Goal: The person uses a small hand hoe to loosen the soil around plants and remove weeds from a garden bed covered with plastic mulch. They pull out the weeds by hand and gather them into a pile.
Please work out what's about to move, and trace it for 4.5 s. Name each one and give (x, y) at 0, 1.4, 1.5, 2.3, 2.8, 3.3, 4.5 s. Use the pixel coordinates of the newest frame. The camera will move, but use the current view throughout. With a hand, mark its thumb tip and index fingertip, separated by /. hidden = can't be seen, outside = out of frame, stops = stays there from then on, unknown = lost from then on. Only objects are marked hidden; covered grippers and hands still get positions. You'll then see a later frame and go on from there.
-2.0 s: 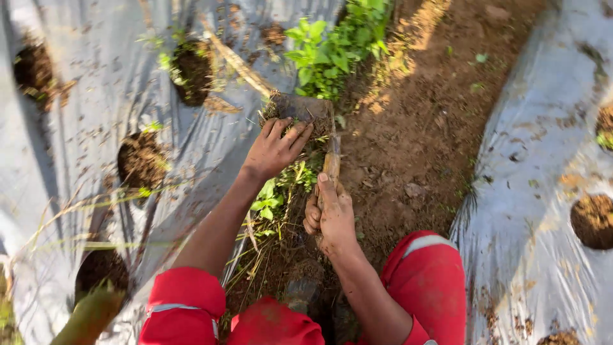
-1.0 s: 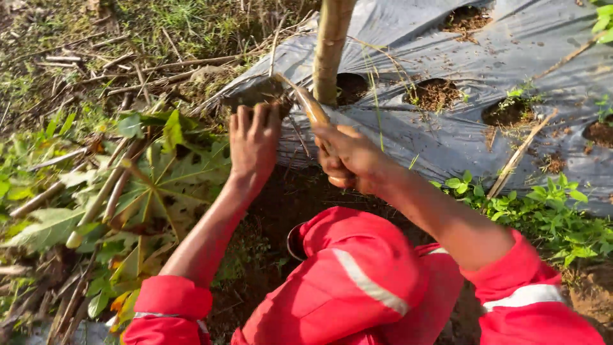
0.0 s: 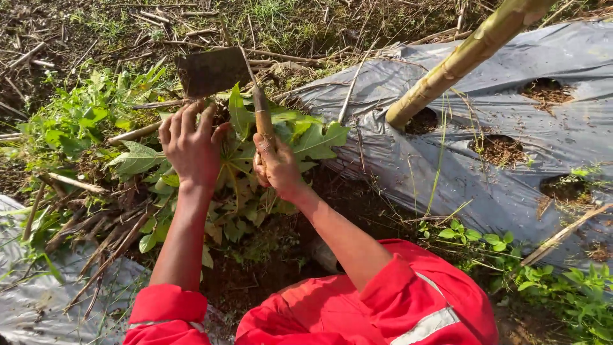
small hand hoe with wooden handle: (257, 94) outside outside outside stops
bunch of grass and leafy weeds: (458, 233) (458, 233) (458, 233) (458, 233) (458, 233) (462, 243) (440, 228)
left hand: (229, 123)/(212, 105) (546, 290)/(543, 284) (532, 284)/(525, 275) (405, 212)/(393, 225) (382, 243)/(374, 238) (463, 247)/(455, 234) (411, 234)/(418, 216)
right hand: (256, 135)/(255, 151) outside outside (446, 262)/(451, 269) (423, 235)/(447, 258) (417, 233)/(441, 253) (425, 237)/(422, 240)

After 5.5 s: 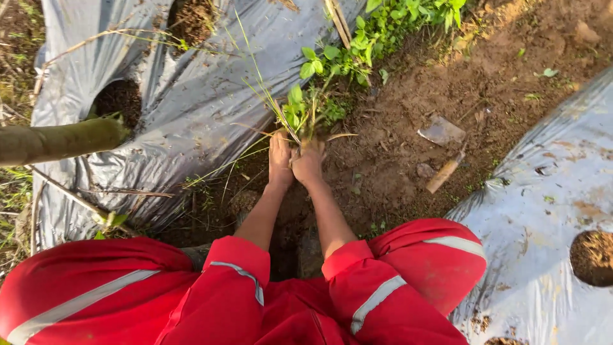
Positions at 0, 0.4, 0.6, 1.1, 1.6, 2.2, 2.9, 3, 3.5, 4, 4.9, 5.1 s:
small hand hoe with wooden handle: (459, 153) (459, 153) (458, 157) (400, 140) (390, 146) (333, 158) (362, 145) (384, 140) (378, 166) (376, 162) (398, 163) (392, 165)
bunch of grass and leafy weeds: (295, 117) (300, 116) (311, 136) (287, 118) (287, 115) (288, 114) (287, 82) (287, 87) (295, 137) (317, 159) (262, 40) (301, 91)
left hand: (295, 150)/(286, 130) (306, 130)/(306, 150) (316, 162)/(311, 169) (282, 118)/(298, 138) (298, 129)/(298, 136) (300, 126)/(307, 144) (308, 77)/(301, 78) (316, 88)/(287, 106) (297, 153)/(300, 151) (309, 172)/(314, 166) (298, 40)/(274, 35) (322, 125)/(293, 87)
right hand: (294, 147)/(304, 140) (433, 149)/(463, 163) (434, 164)/(458, 179) (383, 140)/(376, 153) (361, 152)/(359, 159) (323, 178)/(321, 186) (344, 155)/(340, 164) (360, 148)/(358, 151) (355, 170)/(356, 175) (358, 166)/(353, 174) (373, 171)/(374, 158) (371, 162)/(368, 169)

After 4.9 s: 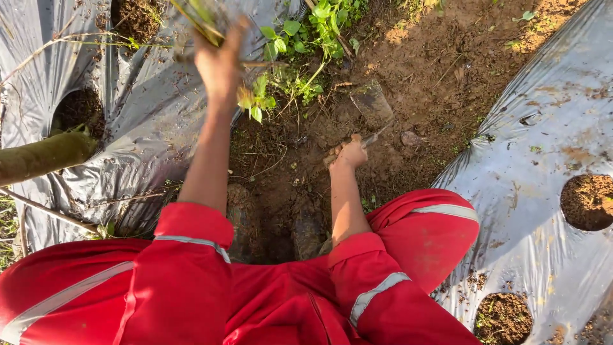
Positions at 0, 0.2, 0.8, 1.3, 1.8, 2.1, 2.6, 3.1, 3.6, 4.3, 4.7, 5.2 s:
small hand hoe with wooden handle: (374, 136) (368, 139) (365, 141) (364, 110) (363, 121) (363, 120) (396, 122) (393, 123) (393, 123) (391, 115) (357, 133) (354, 135)
bunch of grass and leafy weeds: (209, 29) (265, 76) (298, 92) (289, 99) (222, 104) (294, 85) (290, 46) (262, 82) (300, 71) (298, 122) (303, 136) (288, 126)
left hand: (240, 22)/(219, 22) (291, 109)/(254, 73) (290, 96)/(294, 94) (281, 108)/(281, 112) (247, 100)/(238, 91) (313, 106)/(293, 88) (308, 45)/(304, 47) (327, 110)/(334, 101) (324, 77)/(304, 70) (303, 132)/(297, 121) (298, 149)/(299, 131) (287, 142)/(280, 119)
right hand: (352, 148)/(351, 135) (348, 139)/(346, 146) (345, 141)/(346, 148) (345, 119)/(346, 119) (341, 127)/(345, 128) (342, 122)/(347, 125) (384, 114)/(379, 117) (323, 64)/(313, 62) (334, 93)/(313, 83) (370, 114)/(371, 119) (344, 138)/(335, 147) (341, 134)/(329, 144)

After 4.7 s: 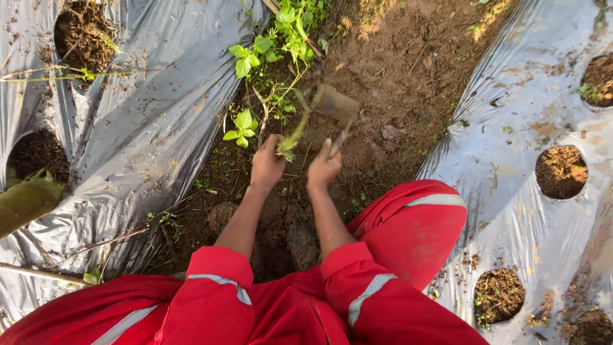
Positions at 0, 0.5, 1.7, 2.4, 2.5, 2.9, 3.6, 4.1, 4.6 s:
small hand hoe with wooden handle: (342, 134) (338, 136) (377, 125) stops
bunch of grass and leafy weeds: (286, 144) (270, 136) (266, 128) (232, 116) (195, 121) (208, 160) (236, 149) (241, 161) (248, 155)
left hand: (284, 158)/(282, 139) (272, 152)/(262, 130) (280, 133)/(275, 130) (247, 127)/(240, 119) (224, 131)/(205, 128) (226, 148)/(220, 160) (258, 142)/(261, 155) (254, 155)/(267, 164) (259, 141)/(269, 157)
right hand: (329, 141)/(321, 150) (325, 136)/(313, 147) (323, 109)/(315, 98) (294, 97)/(281, 112) (271, 110)/(268, 131) (242, 124)/(251, 133) (267, 142)/(270, 145) (260, 124)/(256, 120) (273, 156)/(271, 156)

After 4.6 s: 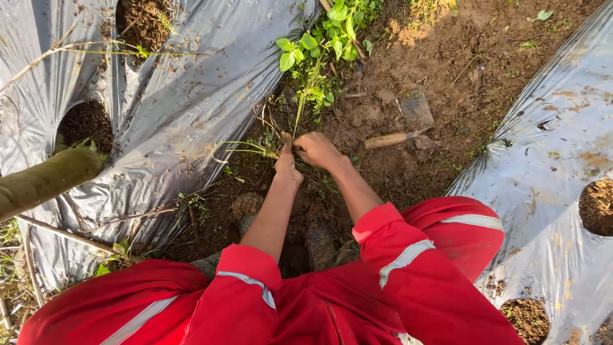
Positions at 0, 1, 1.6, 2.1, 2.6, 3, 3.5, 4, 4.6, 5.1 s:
small hand hoe with wooden handle: (410, 135) (392, 117) (332, 142) (324, 146) (388, 142) (378, 143) stops
bunch of grass and leafy weeds: (272, 149) (277, 154) (268, 155) (274, 164) (286, 103) (297, 70) (258, 72) (272, 118) (278, 119) (288, 118)
left hand: (285, 136)/(293, 153) (289, 155)/(293, 164) (280, 168)/(280, 164) (283, 170)/(289, 167) (309, 106)/(312, 114) (347, 1)/outside (291, 104)/(279, 102) (296, 121)/(300, 135) (302, 124)/(306, 138) (310, 126)/(314, 140)
right hand: (299, 153)/(297, 152) (381, 112)/(368, 125) (325, 158)/(328, 162) (327, 169)/(330, 170) (371, 130)/(370, 137) (390, 126)/(412, 132) (349, 95)/(346, 92) (310, 97)/(306, 87) (320, 96)/(326, 103) (323, 105)/(320, 115)

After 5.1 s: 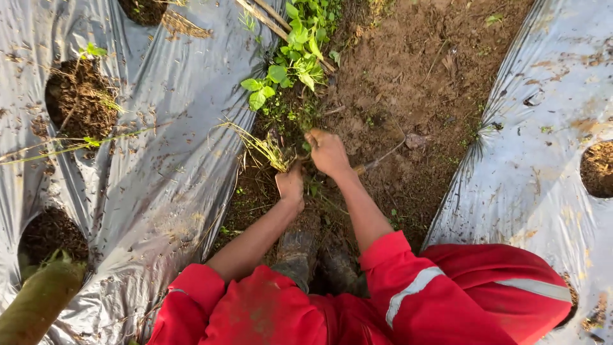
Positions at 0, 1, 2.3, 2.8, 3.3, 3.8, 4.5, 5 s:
bunch of grass and leafy weeds: (275, 156) (289, 164) (278, 134) (274, 149) (271, 146) stops
left hand: (300, 159)/(307, 171) (302, 175)/(298, 184) (310, 127)/(296, 148) (297, 147)/(288, 165) (299, 142)/(276, 154) (292, 143)/(288, 162) (289, 125)/(288, 146) (292, 143)/(299, 165)
right hand: (309, 138)/(308, 147) (362, 94)/(368, 91) (316, 124)/(314, 119) (287, 116)/(291, 102) (301, 126)/(298, 128) (284, 106)/(283, 101) (304, 145)/(299, 138) (267, 98)/(273, 102)

